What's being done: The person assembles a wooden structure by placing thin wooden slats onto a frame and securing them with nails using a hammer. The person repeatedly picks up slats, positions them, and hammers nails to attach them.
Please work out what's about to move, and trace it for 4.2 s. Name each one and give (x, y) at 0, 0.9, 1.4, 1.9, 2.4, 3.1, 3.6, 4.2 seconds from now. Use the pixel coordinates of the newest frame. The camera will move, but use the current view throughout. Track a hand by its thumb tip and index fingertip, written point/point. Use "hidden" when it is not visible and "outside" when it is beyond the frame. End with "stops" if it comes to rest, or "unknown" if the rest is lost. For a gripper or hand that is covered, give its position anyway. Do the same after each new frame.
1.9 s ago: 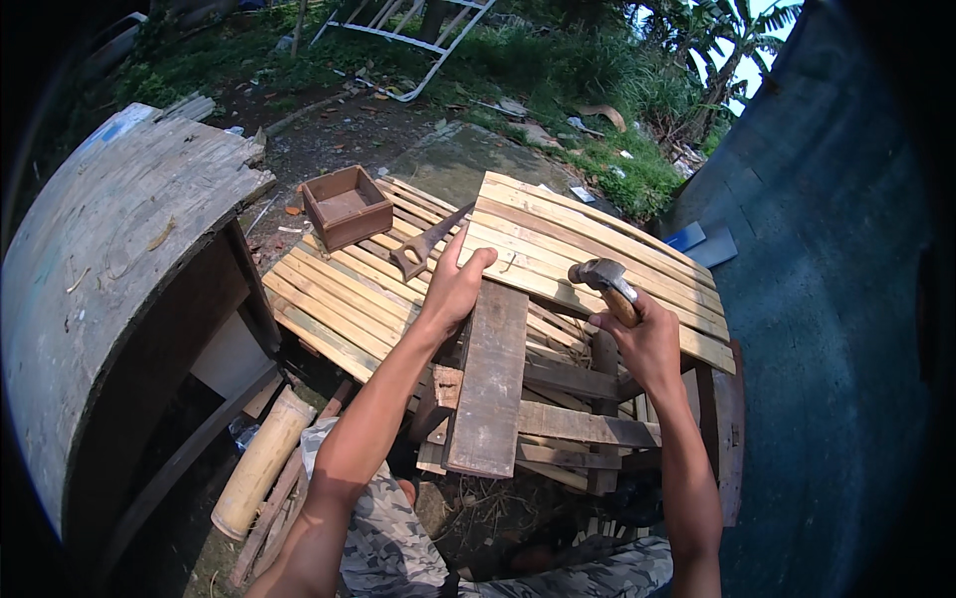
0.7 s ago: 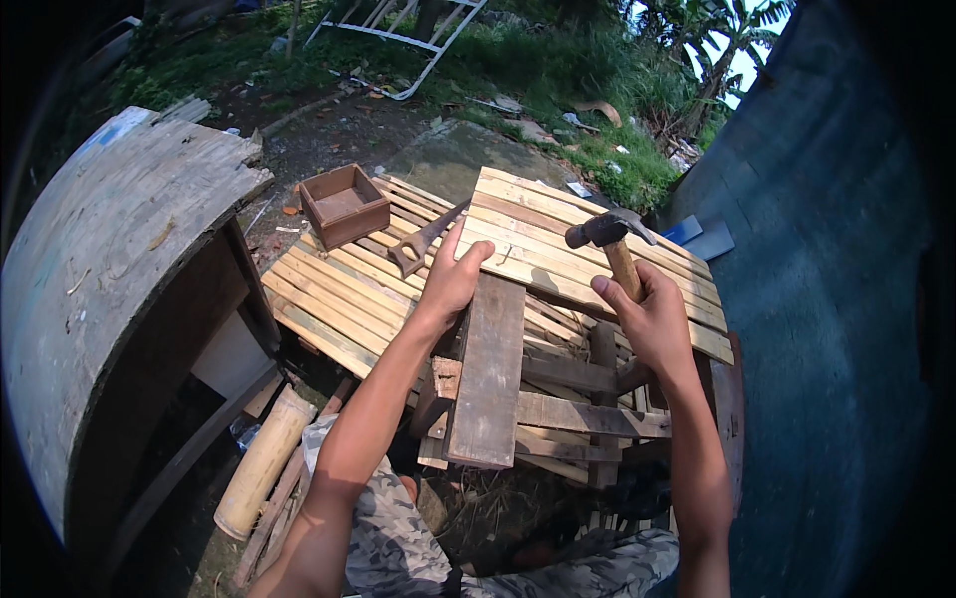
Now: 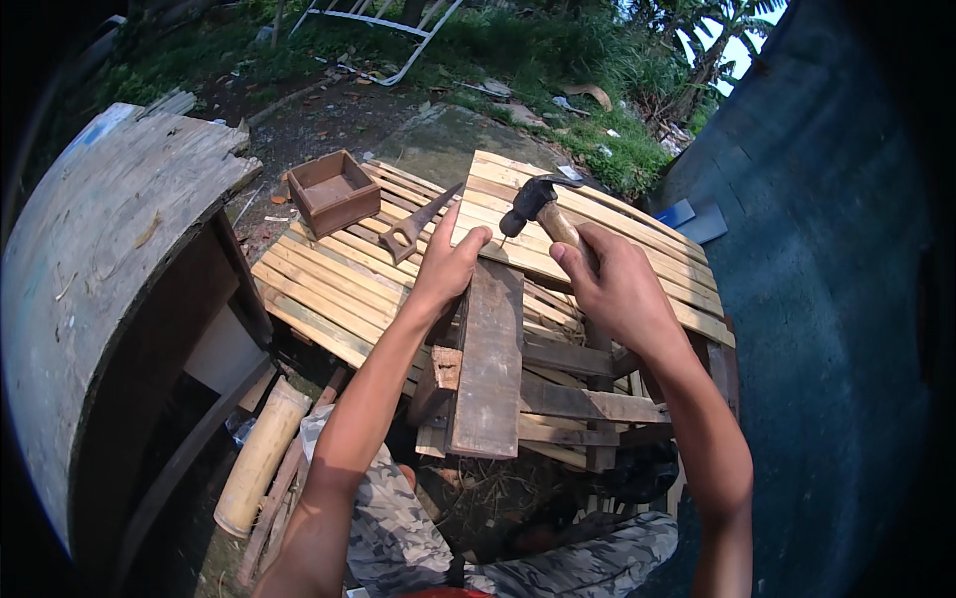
claw hammer with wooden handle: (550, 217) (566, 199) (559, 209) (583, 180) (593, 172) (605, 175) (550, 220) (599, 231)
right hand: (564, 237)/(583, 247) (569, 236)/(588, 248) (567, 241)/(587, 252) (579, 217)/(596, 226) (585, 213)/(600, 224) (581, 227)/(594, 233) (560, 250)/(578, 256) (589, 265)/(612, 274)

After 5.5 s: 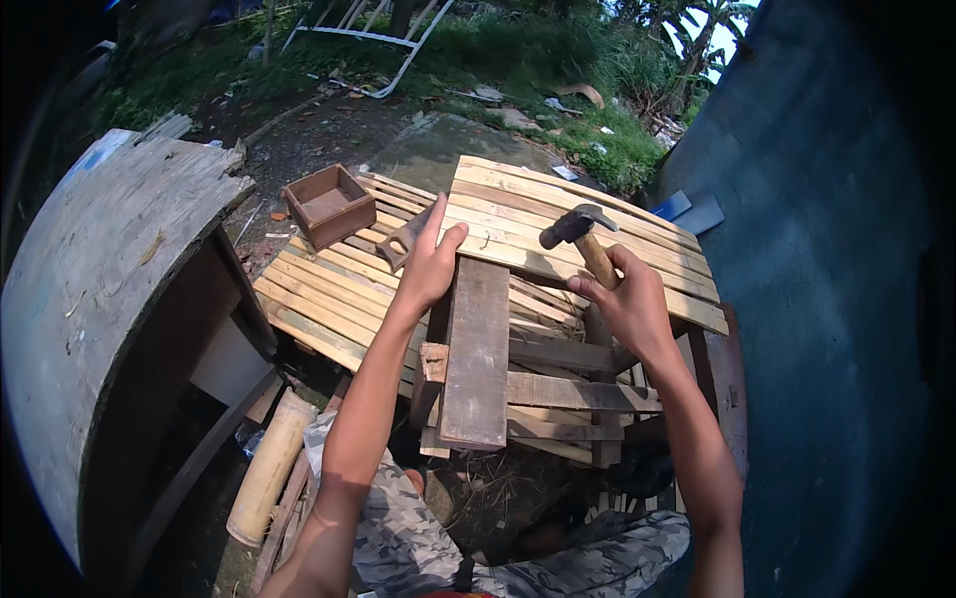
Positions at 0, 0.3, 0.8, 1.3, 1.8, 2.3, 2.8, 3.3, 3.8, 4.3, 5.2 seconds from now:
claw hammer with wooden handle: (589, 247) (541, 206) (532, 214) (554, 185) (575, 145) (628, 107) (636, 134) (532, 211) (561, 207) (526, 231) (529, 226)
right hand: (576, 277)/(596, 266) (545, 243)/(556, 230) (548, 238)/(562, 230) (563, 213)/(578, 211) (578, 184)/(589, 182) (607, 155)/(614, 156) (588, 181)/(598, 182) (542, 232)/(561, 235) (546, 250)/(567, 256) (537, 240)/(559, 245) (539, 242)/(562, 252)

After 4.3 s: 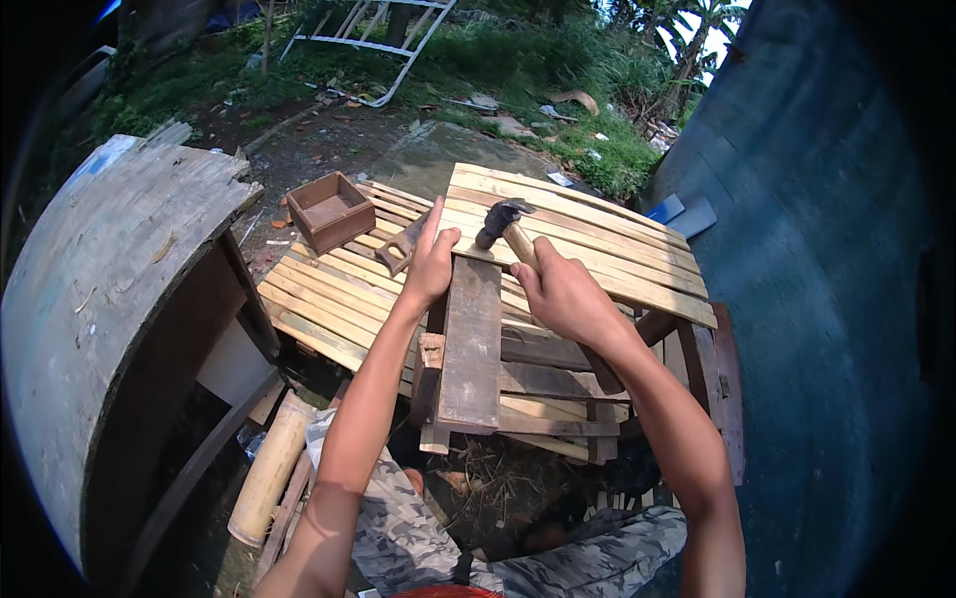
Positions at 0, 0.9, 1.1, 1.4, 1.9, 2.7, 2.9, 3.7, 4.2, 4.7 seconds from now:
claw hammer with wooden handle: (515, 236) (519, 232) (587, 141) (537, 196) (586, 141) (553, 175) (517, 239) (723, 333) (712, 292) (717, 303)
wooden frame with bamboo slats: (548, 284) (550, 282) (552, 282) (548, 283) (550, 282) (549, 283) (543, 287) (572, 286) (560, 278) (567, 283)
left hand: (453, 228)/(440, 201) (454, 227)/(441, 200) (454, 226)/(440, 201) (454, 225)/(442, 203) (455, 226)/(441, 202) (452, 225)/(439, 201) (452, 228)/(436, 199) (582, 308)/(585, 263) (575, 302)/(586, 266) (587, 305)/(602, 268)
right hand: (525, 244)/(547, 249) (527, 246)/(550, 256) (558, 192)/(570, 208) (539, 225)/(558, 237) (563, 186)/(567, 203) (524, 222)/(544, 240) (515, 268)/(538, 278) (713, 344)/(719, 359) (693, 303)/(695, 312) (699, 311)/(700, 312)

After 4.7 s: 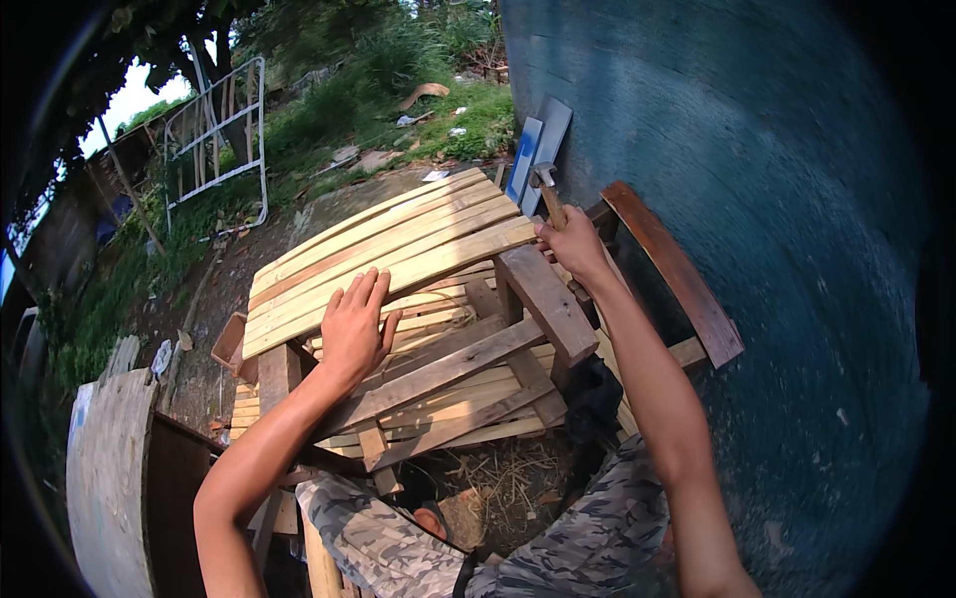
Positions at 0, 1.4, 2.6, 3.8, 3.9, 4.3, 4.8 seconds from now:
claw hammer with wooden handle: (553, 202) (608, 310) (592, 337) (631, 383) (636, 382) (634, 381) (643, 367)
wooden frame with bamboo slats: (406, 292) (398, 310) (390, 314) (448, 315) stops
left hand: (395, 312)/(381, 274) (408, 458)/(371, 444) (313, 413)/(326, 413) (615, 451)/(605, 433) (610, 440)/(604, 430) (570, 399)/(563, 390) (575, 391)/(566, 374)
right hand: (535, 226)/(543, 224) (600, 306)/(585, 324) (573, 360)/(579, 361) (612, 402)/(624, 397) (621, 403)/(629, 397) (624, 399)/(629, 393) (632, 381)/(635, 374)

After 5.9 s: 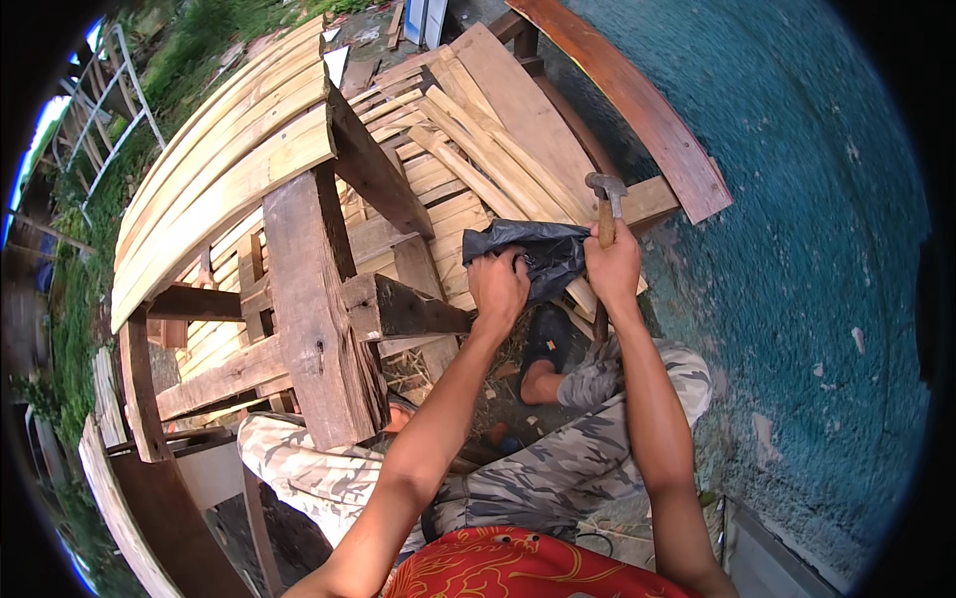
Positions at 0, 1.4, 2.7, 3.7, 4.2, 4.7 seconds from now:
left hand: (520, 259)/(517, 251) (536, 257)/(521, 258) (526, 264)/(517, 254) (526, 259)/(524, 257) (511, 250)/(506, 253) (523, 355)/(530, 345)

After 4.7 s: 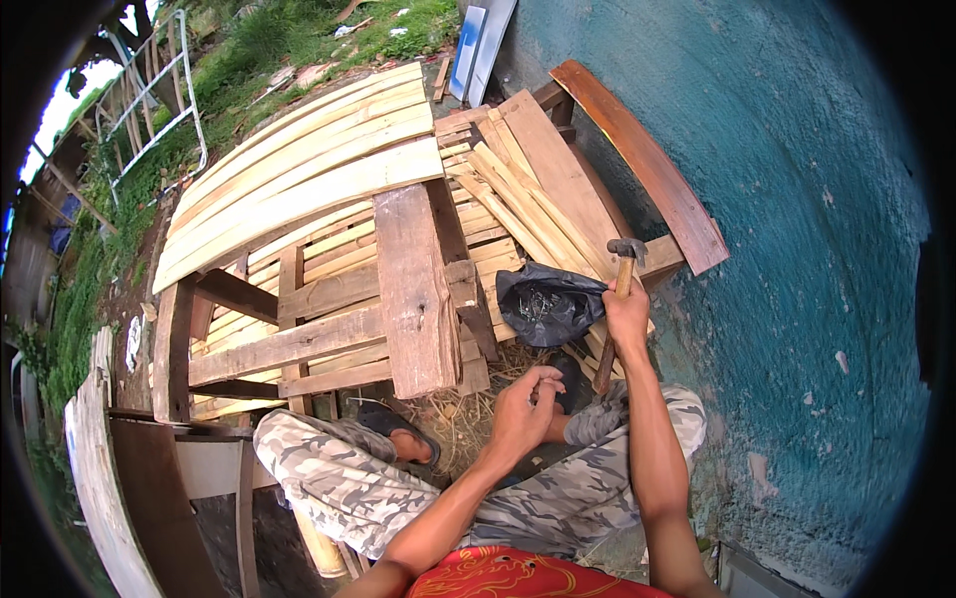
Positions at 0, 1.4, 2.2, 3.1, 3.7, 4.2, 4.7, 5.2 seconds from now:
claw hammer with wooden handle: (624, 274) (537, 210) (520, 166) (519, 153) (526, 171) (517, 166) (553, 195) (568, 208)
wooden frame with bamboo slats: (329, 236) (310, 238) (304, 225) (292, 240) (296, 231) (285, 228) stops
black plastic bag of nails: (547, 305) (480, 305) stops
small metal nail: (550, 383) (303, 203) (304, 198) (314, 194) (315, 200) (321, 186) (395, 150) (406, 151)
left hand: (545, 380)/(551, 373) (302, 214)/(301, 213) (302, 205)/(299, 207) (312, 204)/(309, 201) (311, 208)/(308, 205) (317, 195)/(314, 185) (392, 158)/(393, 157) (402, 162)/(402, 157)
right hand: (607, 293)/(609, 286) (496, 220)/(510, 236) (461, 180)/(488, 192) (462, 167)/(484, 176) (458, 182)/(488, 185) (459, 170)/(484, 179) (500, 191)/(520, 204) (525, 203)/(540, 220)

